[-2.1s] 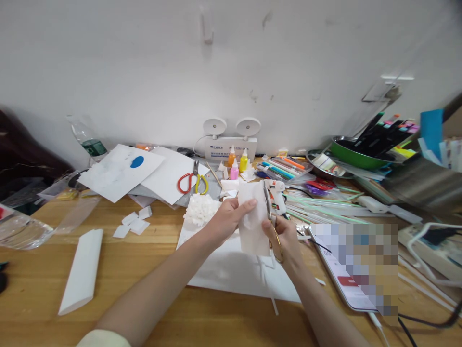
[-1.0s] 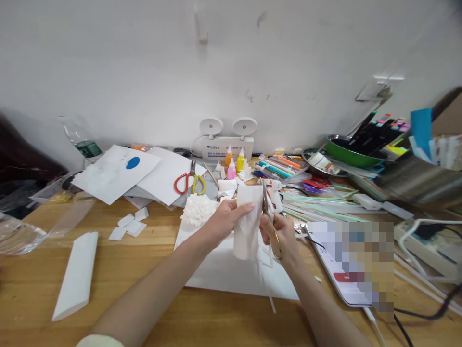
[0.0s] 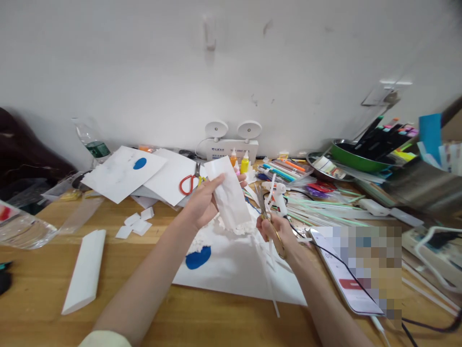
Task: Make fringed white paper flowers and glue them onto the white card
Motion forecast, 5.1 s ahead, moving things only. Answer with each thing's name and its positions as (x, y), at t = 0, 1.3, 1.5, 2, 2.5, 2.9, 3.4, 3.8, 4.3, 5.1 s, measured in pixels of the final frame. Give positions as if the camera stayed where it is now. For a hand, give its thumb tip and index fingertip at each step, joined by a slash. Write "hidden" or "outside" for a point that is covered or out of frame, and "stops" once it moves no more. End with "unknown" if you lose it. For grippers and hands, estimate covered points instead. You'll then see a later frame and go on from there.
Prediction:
folded white tissue paper: (228, 192) (219, 185) (219, 185) (219, 184) (223, 189) (227, 191) (227, 191) (228, 192) (235, 200) (235, 198)
gold-handled scissors: (268, 221) (259, 229) stops
left hand: (227, 175)/(238, 169) (213, 167)/(223, 158) (213, 167)/(223, 159) (212, 166)/(222, 159) (218, 170)/(229, 162) (224, 173)/(234, 166) (223, 173)/(233, 166) (223, 173)/(233, 166) (234, 180)/(245, 176) (232, 178)/(241, 171)
right hand: (261, 220)/(260, 229) (248, 232)/(258, 240) (248, 234)/(261, 241) (247, 235)/(262, 241) (252, 235)/(259, 242) (253, 234)/(261, 242) (250, 234)/(262, 242) (252, 232)/(262, 243) (253, 232)/(263, 242) (250, 229)/(263, 241)

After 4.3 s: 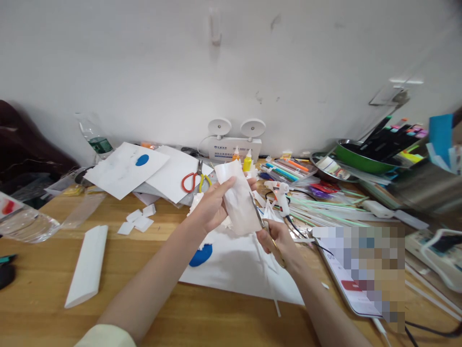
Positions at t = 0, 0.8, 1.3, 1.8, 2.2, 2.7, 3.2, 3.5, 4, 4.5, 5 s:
folded white tissue paper: (238, 199) (238, 196) (244, 202) (246, 207) (246, 206) (246, 206) (253, 213) (252, 212) (252, 213) (251, 212) (253, 217)
left hand: (237, 179)/(249, 175) (236, 176)/(244, 169) (246, 184)/(259, 183) (249, 185)/(259, 186) (248, 184)/(261, 182) (248, 186)/(260, 183) (258, 195)/(269, 194) (258, 194)/(268, 193) (257, 192)/(267, 190) (254, 189)/(265, 187) (261, 194)/(270, 193)
right hand: (256, 231)/(265, 241) (253, 228)/(265, 240) (259, 227)/(265, 239) (255, 227)/(266, 239) (254, 225)/(268, 239) (259, 226)/(267, 238) (262, 224)/(270, 236) stops

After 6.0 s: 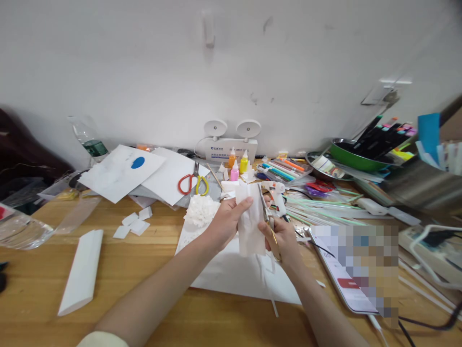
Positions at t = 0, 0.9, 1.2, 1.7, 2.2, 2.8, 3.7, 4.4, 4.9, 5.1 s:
folded white tissue paper: (250, 219) (239, 205) (217, 186) (216, 186) (217, 187) (217, 186) (216, 186) (227, 194) stops
gold-handled scissors: (269, 224) (269, 216) (260, 223) (255, 230) (255, 230) (255, 230) (253, 228) (257, 231) stops
left hand: (256, 197)/(267, 197) (243, 188)/(253, 188) (209, 165)/(220, 161) (206, 163)/(217, 159) (209, 164)/(220, 159) (207, 164)/(217, 158) (206, 163)/(216, 158) (220, 170)/(231, 166) (224, 173)/(234, 168) (223, 172)/(232, 168)
right hand: (257, 222)/(270, 239) (261, 213)/(264, 230) (251, 226)/(256, 235) (244, 235)/(253, 241) (244, 235)/(256, 241) (244, 235)/(258, 244) (243, 236)/(259, 243) (250, 236)/(256, 244) stops

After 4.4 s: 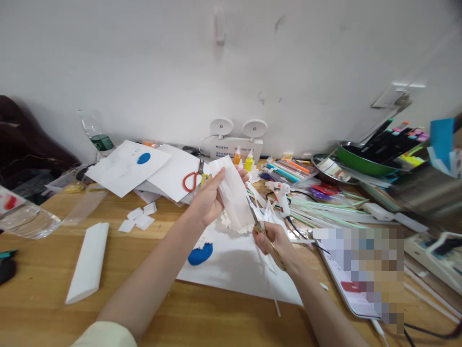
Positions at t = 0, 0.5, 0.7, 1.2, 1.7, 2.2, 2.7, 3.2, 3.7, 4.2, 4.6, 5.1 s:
folded white tissue paper: (233, 193) (236, 195) (235, 195) (231, 192) (237, 195) (242, 201) (242, 202) (241, 200) (243, 206) (248, 212) stops
left hand: (227, 168)/(238, 164) (231, 171)/(241, 167) (230, 170)/(239, 166) (226, 169)/(235, 164) (231, 172)/(241, 168) (240, 179)/(253, 178) (239, 179)/(252, 178) (238, 178)/(250, 175) (243, 181)/(255, 180) (250, 186)/(262, 186) (248, 185)/(261, 185) (247, 184)/(258, 183)
right hand: (255, 235)/(260, 243) (253, 235)/(261, 243) (253, 236)/(262, 243) (252, 233)/(264, 242) (257, 234)/(263, 244) (255, 232)/(262, 242) (254, 230)/(265, 242) (252, 229)/(265, 241) (256, 229)/(263, 241) (255, 226)/(265, 239) stops

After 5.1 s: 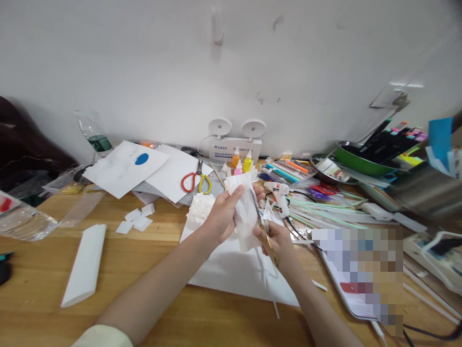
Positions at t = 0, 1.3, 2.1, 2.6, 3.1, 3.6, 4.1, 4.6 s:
folded white tissue paper: (245, 211) (251, 218) (255, 226) (250, 218) (219, 186) (217, 183) (222, 187) (221, 187)
gold-handled scissors: (263, 227) (267, 226) (271, 226) (271, 219) (264, 223) (257, 232) stops
left hand: (245, 184)/(256, 183) (254, 191)/(263, 190) (263, 200)/(274, 202) (254, 193)/(262, 193) (208, 160)/(219, 156) (206, 157)/(216, 152) (213, 162)/(224, 155) (211, 160)/(220, 153)
right hand: (251, 227)/(263, 241) (256, 225)/(266, 240) (262, 223)/(268, 239) (265, 218)/(267, 235) (253, 229)/(257, 230) (244, 238)/(251, 240) (244, 237)/(252, 241) (247, 237)/(258, 245)

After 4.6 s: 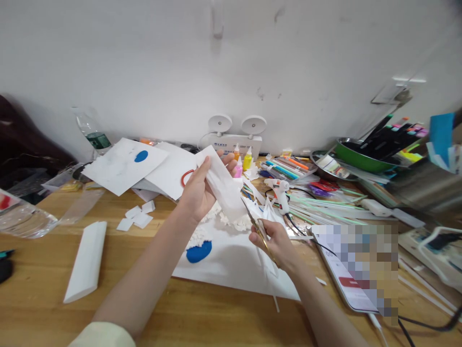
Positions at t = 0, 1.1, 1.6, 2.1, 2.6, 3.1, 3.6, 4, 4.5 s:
folded white tissue paper: (222, 183) (224, 185) (231, 189) (230, 189) (230, 190) (238, 199) (237, 198) (236, 197) (244, 209)
left hand: (211, 157)/(220, 150) (214, 159)/(224, 153) (222, 164)/(233, 158) (221, 163)/(231, 157) (221, 163)/(230, 155) (235, 172)/(245, 168) (235, 172)/(244, 165) (234, 172)/(244, 167) (244, 181)/(253, 177)

